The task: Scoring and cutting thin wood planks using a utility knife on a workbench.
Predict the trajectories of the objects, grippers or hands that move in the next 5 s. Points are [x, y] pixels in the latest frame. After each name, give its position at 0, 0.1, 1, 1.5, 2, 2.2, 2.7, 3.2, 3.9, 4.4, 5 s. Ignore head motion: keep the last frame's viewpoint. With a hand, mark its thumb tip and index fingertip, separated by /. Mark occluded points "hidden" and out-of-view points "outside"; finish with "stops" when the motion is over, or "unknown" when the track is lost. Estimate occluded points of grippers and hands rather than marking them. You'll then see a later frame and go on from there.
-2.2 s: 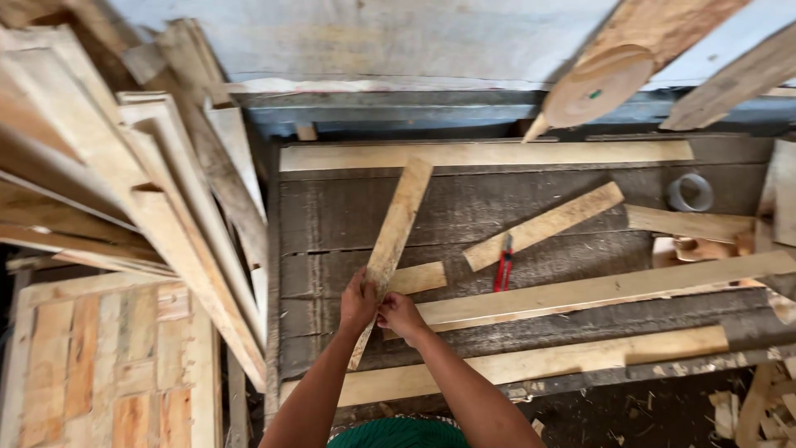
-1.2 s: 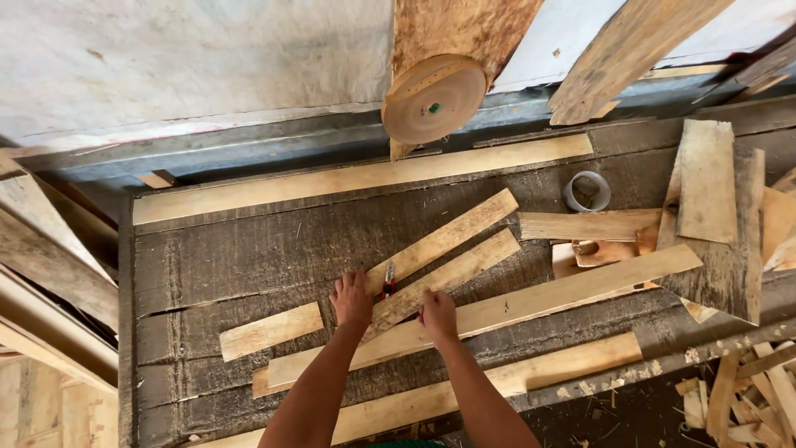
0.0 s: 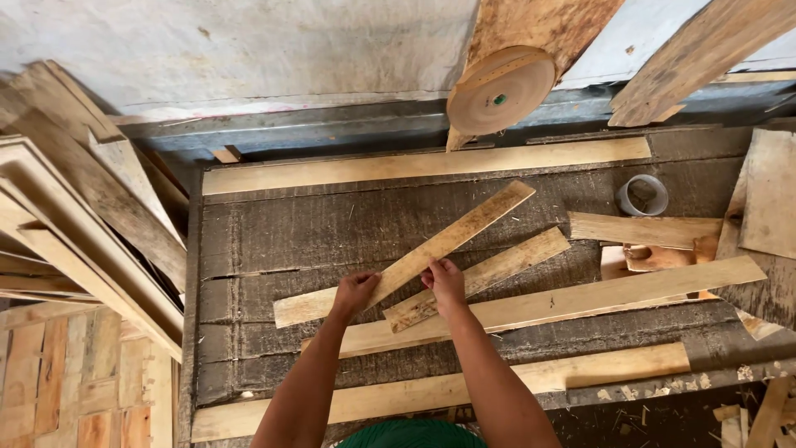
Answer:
tan wood strip with brown flecks: [438, 249] [436, 254] [302, 295] [243, 310] [224, 308] [222, 305] [217, 307] [211, 298] [206, 302] [195, 310] [191, 306]
left hand: [379, 274]/[378, 275] [374, 280]/[375, 283] [275, 321]/[279, 322] [215, 340]/[216, 334] [190, 339]/[184, 329] [189, 340]/[182, 323] [196, 350]/[175, 325] [204, 351]/[174, 322] [193, 344]/[185, 314] [209, 329]/[196, 290] [216, 310]/[202, 278]
right hand: [433, 256]/[429, 265] [427, 262]/[424, 271] [290, 311]/[292, 308] [234, 328]/[246, 312] [227, 328]/[237, 306] [223, 329]/[230, 306] [226, 337]/[231, 309] [217, 357]/[226, 321] [232, 354]/[232, 327] [215, 336]/[224, 313] [216, 276]/[208, 252]

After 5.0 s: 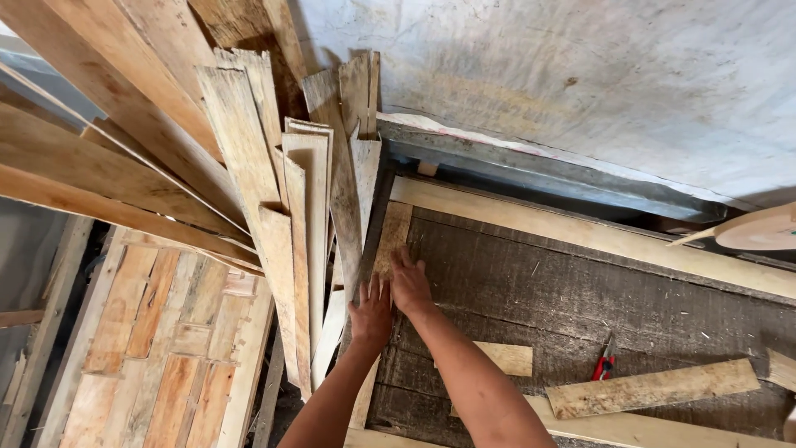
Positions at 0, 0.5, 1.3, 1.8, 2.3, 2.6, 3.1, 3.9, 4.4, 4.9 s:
dark-speckled wood strip: [653, 388] [653, 388] [653, 388] [654, 390] [654, 403] [646, 401] [642, 401] [600, 381] [638, 417] [647, 419]
red utility knife: [603, 362] [603, 362] [603, 362] [603, 362] [597, 362] [602, 351] [621, 352] [613, 396] outside outside
short pale wood strip: [498, 358] [498, 358] [498, 358] [498, 358] [498, 358] [498, 358] [498, 358] [498, 358] [511, 385] [529, 406]
stack of long pale wood strips: [672, 431] [672, 431] [672, 431] [672, 431] [672, 431] [672, 431] [672, 431] [672, 431] [672, 431] [653, 417]
left hand: [391, 316]/[385, 277] [401, 308]/[387, 273] [486, 381]/[487, 348] [567, 425]/[562, 384] [570, 429]/[567, 387] [565, 424]/[566, 386] [566, 432]/[567, 381] [530, 383]/[528, 362] [588, 412]/[573, 391] outside/[606, 405]
right hand: [395, 277]/[392, 249] [403, 302]/[406, 276] [576, 404]/[589, 384] [596, 394]/[614, 367] [592, 386]/[607, 374] [586, 373]/[593, 366] [621, 357]/[635, 350] [615, 409]/[619, 396] outside outside

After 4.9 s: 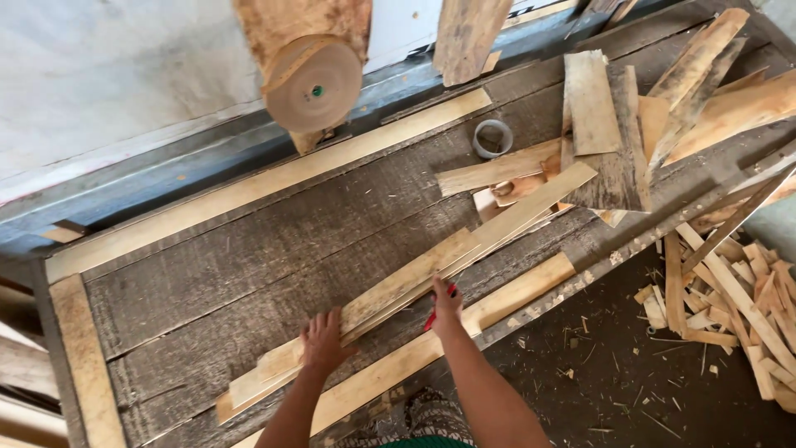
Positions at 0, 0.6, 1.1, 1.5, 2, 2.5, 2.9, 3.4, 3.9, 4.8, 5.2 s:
dark-speckled wood strip: [400, 285] [412, 293] [428, 292] [443, 273] [482, 239] [557, 174] [583, 135] [570, 111] [535, 72] [508, 77] [518, 88]
red utility knife: [442, 302] [442, 315] [444, 318] [454, 310] [478, 271] [553, 203] [578, 165] [565, 138] [550, 87] [523, 103] [580, 119]
short pale wood strip: [284, 358] [303, 377] [327, 375] [337, 361] [376, 311] [472, 236] [504, 198] [494, 164] hidden hidden hidden
stack of long pale wood strips: [429, 274] [433, 275] [438, 281] [449, 267] [470, 245] [546, 180] [573, 141] [563, 118] [557, 65] [534, 71] [539, 89]
left hand: [358, 351]/[337, 307] [337, 352]/[334, 328] [408, 336]/[385, 298] [418, 317]/[397, 287] [462, 277]/[441, 248] [535, 225]/[506, 188] [550, 191]/[529, 162] [538, 155]/[522, 128] [496, 110]/[494, 89] [495, 108]/[479, 96] [551, 127]/[537, 123]
right hand: [436, 274]/[441, 281] [436, 284]/[434, 290] [437, 287]/[438, 294] [452, 278]/[450, 287] [463, 259]/[461, 267] [541, 192]/[537, 200] [568, 153]/[562, 164] [552, 132]/[550, 137] [538, 79]/[540, 81] [517, 91]/[513, 101] [569, 111]/[565, 114]

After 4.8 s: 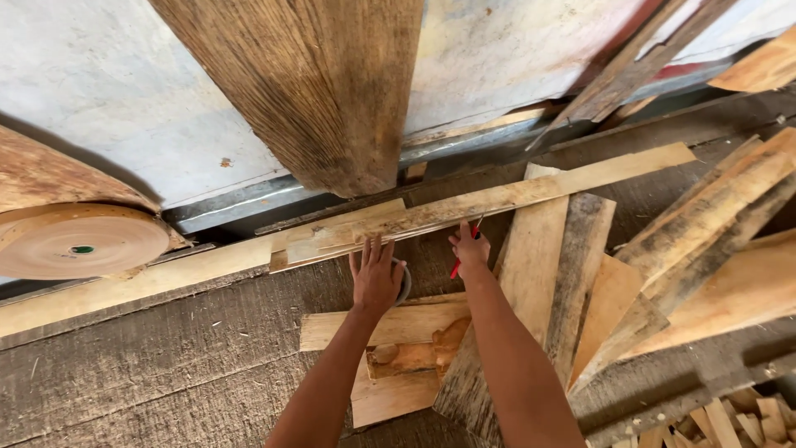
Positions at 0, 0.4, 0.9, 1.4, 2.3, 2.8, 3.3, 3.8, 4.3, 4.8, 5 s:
dark-speckled wood strip: [445, 210] [458, 231] stops
red utility knife: [470, 239] [528, 290] [567, 323] [568, 353] [536, 398] [505, 419] outside outside outside [605, 396] [606, 380]
stack of long pale wood strips: [485, 205] [486, 237] stops
medium pale wood plank: [532, 255] [532, 255] [532, 255] [531, 287] [502, 314] [468, 336] [349, 372] [274, 384] [267, 382] stops
wide gray-stained wood sheet: [535, 317] [535, 317] [535, 317] [525, 387] [485, 404] [435, 413] [310, 435] [239, 437] [210, 436] stops
short orange wood sheet: [607, 309] [607, 309] [607, 309] [607, 309] [607, 309] [607, 309] [607, 309] [607, 309] [607, 309] [607, 309] [576, 309]
short wide pale wood sheet: hidden hidden hidden hidden hidden hidden [509, 375] [509, 375] [509, 375] [509, 375] [623, 332]
left hand: [403, 263]/[390, 240] [467, 311]/[457, 293] [491, 317]/[475, 302] [486, 340]/[480, 320] [474, 333]/[445, 334] [433, 369]/[410, 347] [274, 420]/[267, 392] outside/[202, 420] [333, 406]/[331, 386] [512, 355]/[502, 334] [522, 347]/[508, 321]
right hand: [463, 223]/[461, 230] [516, 274]/[513, 275] [552, 306]/[582, 307] [542, 339]/[548, 344] [524, 376]/[522, 374] [511, 389]/[505, 388] [386, 429]/[385, 435] outside [389, 422]/[387, 431] [603, 376]/[608, 374] [597, 355]/[615, 368]

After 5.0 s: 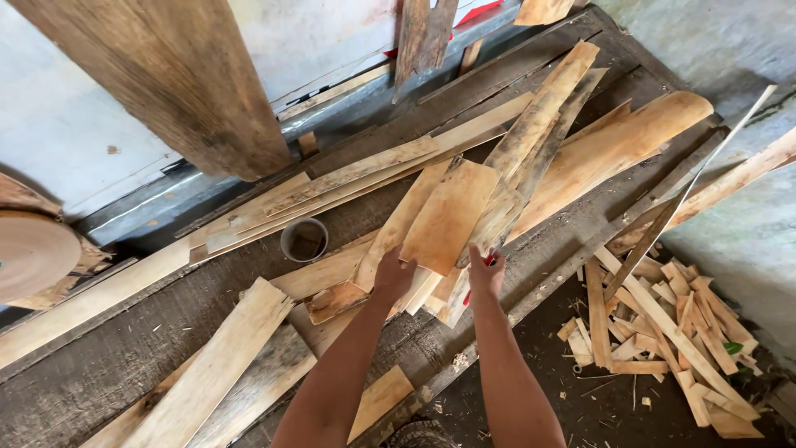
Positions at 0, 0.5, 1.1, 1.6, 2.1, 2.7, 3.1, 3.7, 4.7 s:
red utility knife: [486, 263] [471, 259] [372, 310] [299, 390] [308, 395] [294, 371] [248, 388] [215, 413] outside
medium pale wood plank: [209, 371] [209, 371] [209, 371] [209, 371] [209, 371] [209, 371] [209, 371] [235, 357] [236, 358]
short orange wood sheet: [449, 215] [445, 218] [315, 293] [209, 393] [242, 413] [246, 418] [235, 442] [235, 442] [137, 437]
short wide pale wood sheet: [491, 221] [490, 208] [331, 255] [167, 368] [184, 404] [178, 416] [178, 416] [186, 423] [275, 405]
left hand: [415, 260]/[402, 245] [413, 255]/[403, 242] [298, 307]/[304, 300] [202, 417]/[204, 407] outside outside outside outside outside
right hand: [472, 244]/[493, 252] [457, 248]/[462, 256] [355, 308]/[359, 311] [269, 388]/[276, 380] [283, 394]/[286, 386] [281, 377]/[299, 372] [241, 394]/[245, 375] [206, 438]/[216, 403] outside

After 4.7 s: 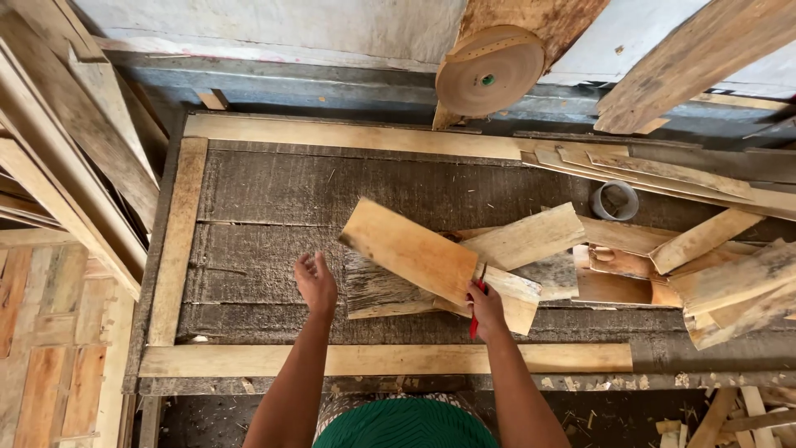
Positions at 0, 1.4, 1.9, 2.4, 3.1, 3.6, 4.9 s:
red utility knife: [478, 299] [382, 260] [359, 241] [346, 207] [329, 190] stops
short orange wood sheet: [409, 250] [318, 269] [290, 219] [282, 220] stops
left hand: [318, 253]/[308, 250] [284, 249]/[293, 242] [308, 215]/[302, 192] [324, 217]/[319, 189] [324, 208]/[319, 180] stops
right hand: [469, 282]/[469, 287] [375, 237]/[379, 235] [354, 221]/[353, 223] [337, 205]/[349, 197] [333, 204]/[337, 180] stops

